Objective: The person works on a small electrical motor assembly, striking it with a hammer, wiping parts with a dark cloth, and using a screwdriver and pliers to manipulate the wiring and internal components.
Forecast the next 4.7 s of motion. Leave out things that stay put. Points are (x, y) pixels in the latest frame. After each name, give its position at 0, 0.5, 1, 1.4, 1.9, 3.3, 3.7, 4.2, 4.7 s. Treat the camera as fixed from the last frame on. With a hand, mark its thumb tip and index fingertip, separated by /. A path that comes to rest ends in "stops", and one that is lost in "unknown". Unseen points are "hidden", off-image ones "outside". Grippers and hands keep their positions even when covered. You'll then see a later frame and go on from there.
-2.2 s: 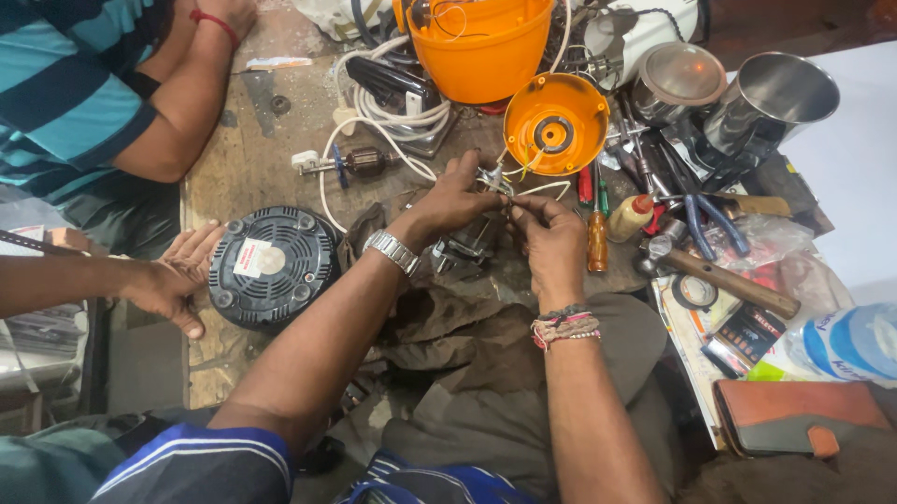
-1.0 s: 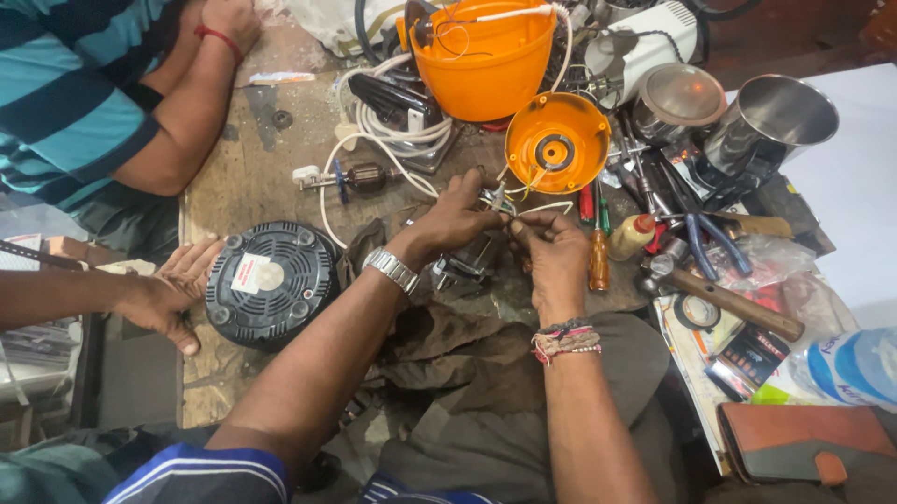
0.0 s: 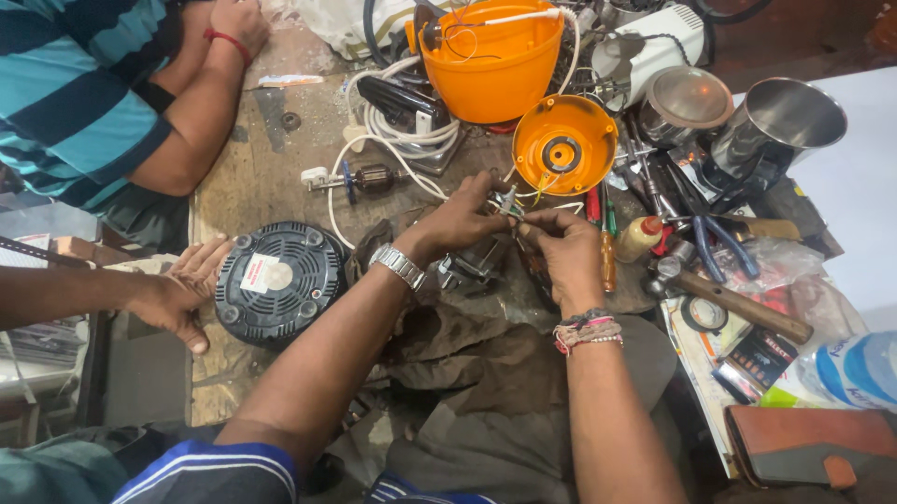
black-handled screwdriver: hidden hidden hidden hidden hidden (540, 270) (530, 261) (606, 303) (631, 350)
right hand: (522, 230)/(524, 219) (523, 229)/(525, 221) (529, 231)/(530, 223) (525, 231)/(529, 224) (521, 230)/(523, 224) (563, 277)/(567, 269) (534, 293)/(546, 256) (605, 332)/(630, 310) (633, 387)/(650, 347)

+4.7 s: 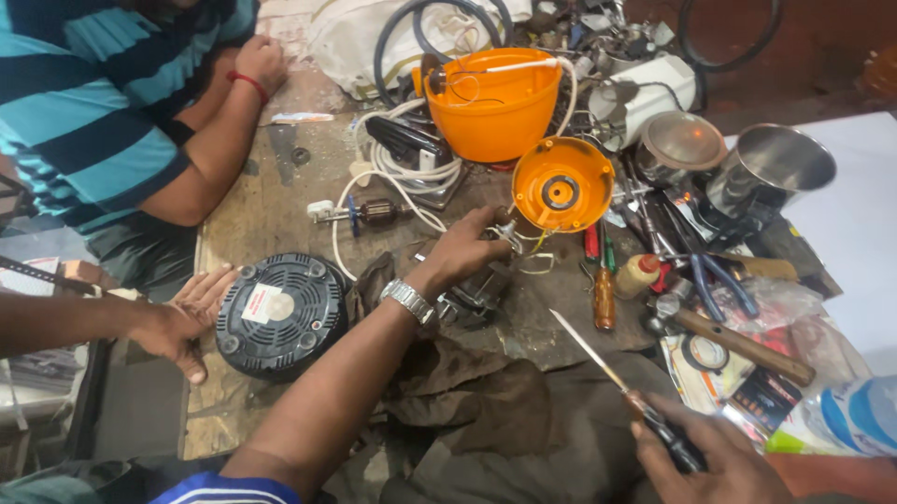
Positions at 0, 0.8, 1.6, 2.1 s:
black-handled screwdriver: (629, 393) (579, 333) (582, 319) (595, 314)
right hand: (633, 432)/(648, 391) (589, 366)/(604, 338) (592, 350)/(609, 324) (609, 343)/(620, 317)

